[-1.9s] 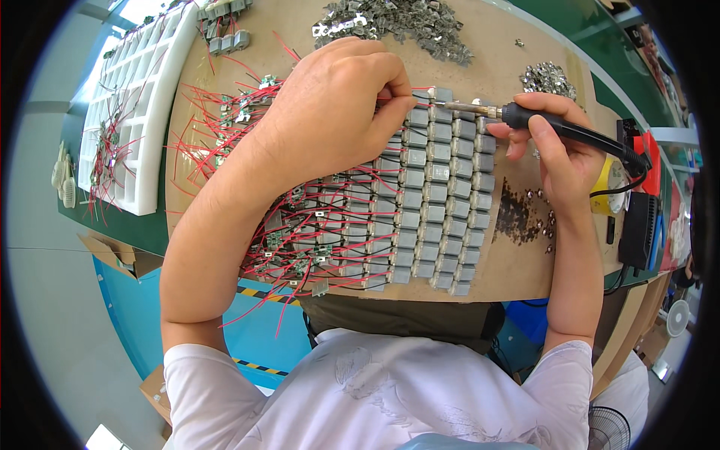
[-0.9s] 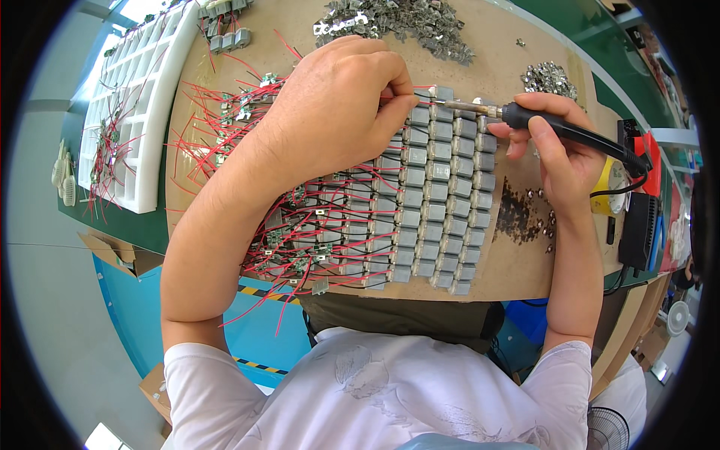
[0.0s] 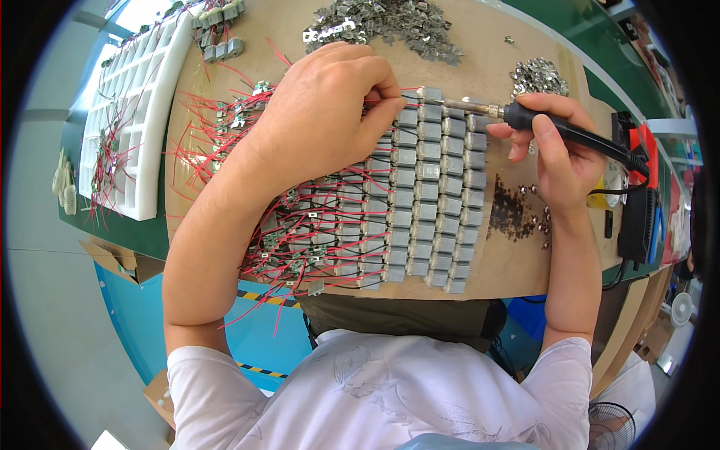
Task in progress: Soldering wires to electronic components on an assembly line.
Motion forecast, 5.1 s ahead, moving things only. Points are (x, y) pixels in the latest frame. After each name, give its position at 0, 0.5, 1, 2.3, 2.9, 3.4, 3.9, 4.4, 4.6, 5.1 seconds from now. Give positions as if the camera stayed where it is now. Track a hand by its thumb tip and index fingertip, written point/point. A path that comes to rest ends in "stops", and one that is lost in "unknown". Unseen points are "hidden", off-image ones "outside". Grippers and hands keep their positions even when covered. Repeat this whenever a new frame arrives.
black soldering iron: (540, 121) (540, 126) (538, 127) (539, 130) (537, 129) (541, 129) (537, 131) (532, 134) stops
small circuit board with red and black wires: (398, 98) (399, 98) (398, 97) (401, 105) (411, 104) (409, 104) (405, 106) (409, 112) stops
left hand: (395, 101)/(382, 93) (393, 102)/(380, 93) (392, 102)/(379, 93) (390, 119)/(385, 110) (400, 124)/(397, 113) (396, 112)/(398, 104) (401, 106)/(406, 96) (404, 111)/(402, 105) stops

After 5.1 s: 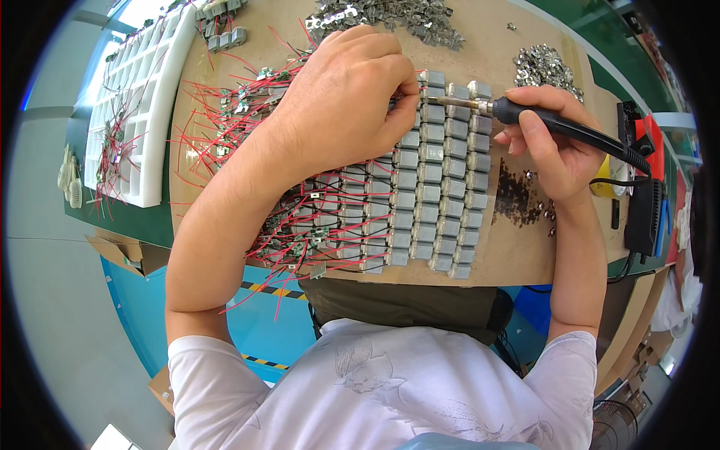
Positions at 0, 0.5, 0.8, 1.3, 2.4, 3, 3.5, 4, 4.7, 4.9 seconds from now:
black soldering iron: (531, 116) (532, 117) (531, 117) (531, 116) (532, 96) (524, 89) (548, 97) (548, 103) (561, 128) (552, 131)
small circuit board with red and black wires: (409, 96) (411, 96) (412, 97) (413, 96) hidden hidden (330, 61) hidden hidden hidden
small circuit board with red and black wires: hidden hidden hidden hidden hidden hidden hidden (148, 101) (448, 170) (450, 148)
left hand: (405, 94)/(402, 89) (406, 95)/(402, 90) (406, 95)/(399, 92) (406, 94)/(397, 93) (405, 95)/(401, 90) (408, 92)/(398, 86) outside (154, 89)/(150, 92) (423, 183)/(451, 188) (418, 164)/(452, 170)
right hand: (523, 115)/(512, 92) (524, 116)/(513, 93) (524, 117)/(511, 93) (523, 116)/(511, 94) (506, 93)/(503, 66) (505, 89)/(503, 67) (525, 93)/(527, 80) (526, 93)/(530, 80) (529, 134)/(530, 105) (500, 147)/(512, 117)

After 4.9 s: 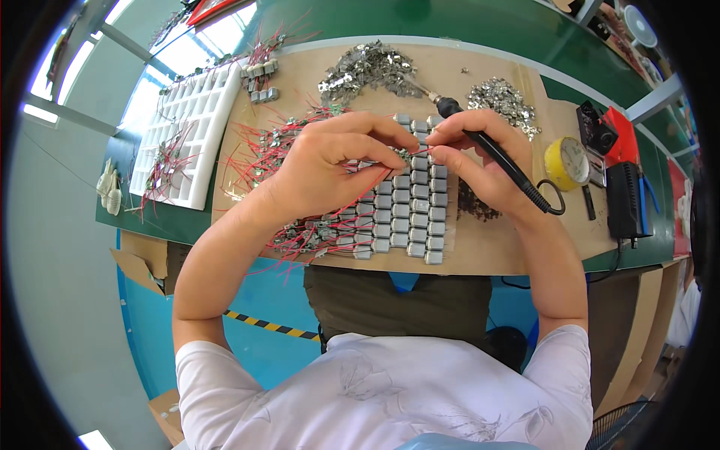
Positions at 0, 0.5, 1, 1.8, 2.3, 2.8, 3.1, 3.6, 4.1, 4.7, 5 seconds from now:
black soldering iron: (475, 132) (467, 133) (473, 122) (483, 108) (476, 127) (473, 129) (472, 129) (471, 129) (471, 130) (478, 128) (478, 129)
small circuit board with red and black wires: (403, 155) (396, 148) (416, 153) (379, 125) (382, 135) stops
left hand: (384, 169)/(402, 166) (369, 124)/(379, 106) (410, 168)/(410, 159) (384, 125)/(379, 122) (376, 138)/(372, 137) (378, 137)/(373, 135) (378, 136)/(374, 135) (374, 136)/(369, 138) unknown
right hand: (441, 152)/(442, 128) (439, 148)/(436, 128) (440, 147)/(444, 116) (467, 112)/(461, 88) (469, 122)/(460, 116) (467, 125)/(457, 116) (466, 126)/(455, 116) (465, 127)/(455, 116) (464, 127)/(455, 116) (472, 123)/(462, 114) (471, 123)/(462, 115)

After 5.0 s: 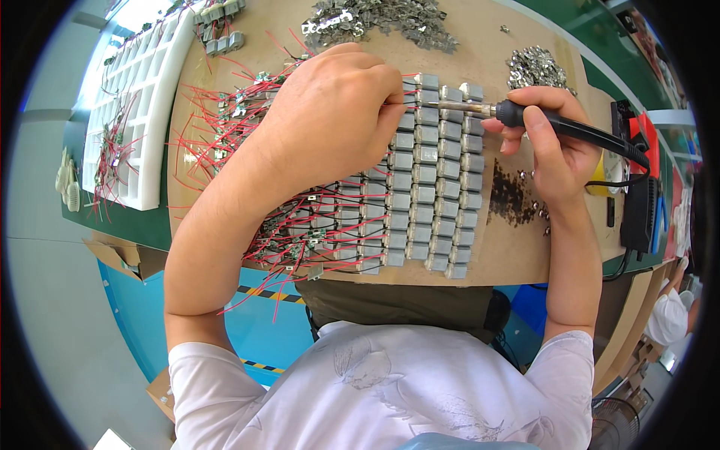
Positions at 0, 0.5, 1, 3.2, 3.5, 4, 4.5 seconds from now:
black soldering iron: (533, 118) (532, 120) (534, 121) (527, 127) (531, 125) (540, 120) (562, 132)
left hand: (391, 105)/(385, 101) (391, 105)/(386, 98) (380, 122)/(385, 106) (389, 114)/(381, 106) (389, 113)/(381, 105) (394, 116)/(386, 108) (405, 113)/(394, 105)
right hand: (526, 108)/(514, 93) (525, 109)/(513, 95) (525, 110)/(515, 95) (519, 120)/(507, 105) (522, 116)/(510, 101) (531, 111)/(520, 90) (549, 120)/(537, 95)

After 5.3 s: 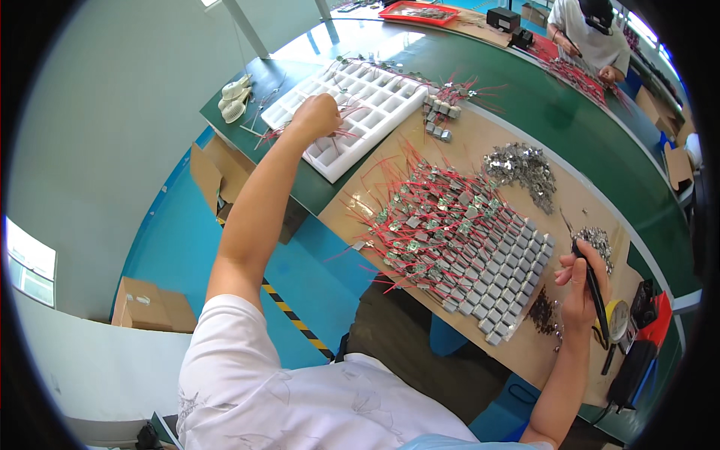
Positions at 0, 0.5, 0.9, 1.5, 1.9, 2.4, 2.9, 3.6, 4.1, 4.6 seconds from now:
black soldering iron: (585, 265) (587, 268) (582, 264) (580, 263) (578, 262) (583, 267) (572, 269) stops
small circuit board with red and black wires: (335, 120) (483, 205) (522, 272) (515, 267) (518, 224) (511, 233) (510, 240) stops
left hand: (337, 120)/(332, 119) (483, 189)/(476, 191) (520, 271)/(514, 270) (534, 261)/(530, 263) (537, 228)/(532, 225) (501, 237)/(503, 231) stops
right hand: (578, 260)/(580, 241) (575, 259)/(575, 243) (552, 268)/(569, 250) (553, 264)/(567, 249) (557, 262)/(570, 242) (583, 258)/(577, 251) (570, 261)/(565, 253) (564, 262)/(562, 252) stops

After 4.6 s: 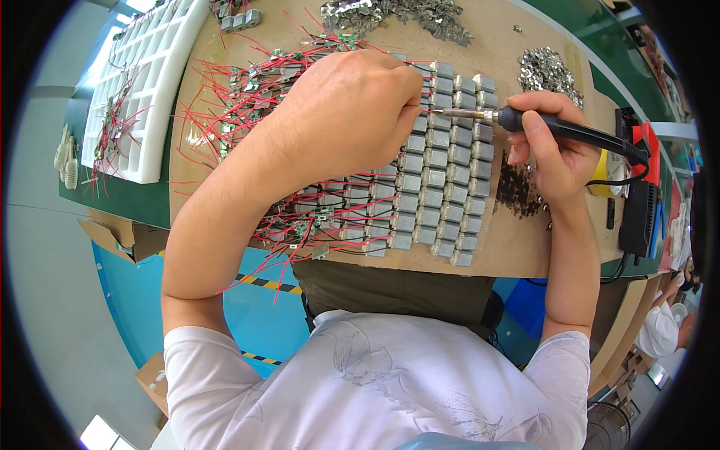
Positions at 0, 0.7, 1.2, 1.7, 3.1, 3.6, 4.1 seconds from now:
black soldering iron: (536, 124) (544, 125) (542, 130) (543, 132) (534, 139) (533, 139) (539, 138)
right hand: (525, 113)/(514, 99) (535, 113)/(524, 98) (533, 120)/(525, 104) (533, 121)/(526, 107) (523, 132)/(515, 119) (523, 132)/(514, 119) (529, 129)/(521, 116)

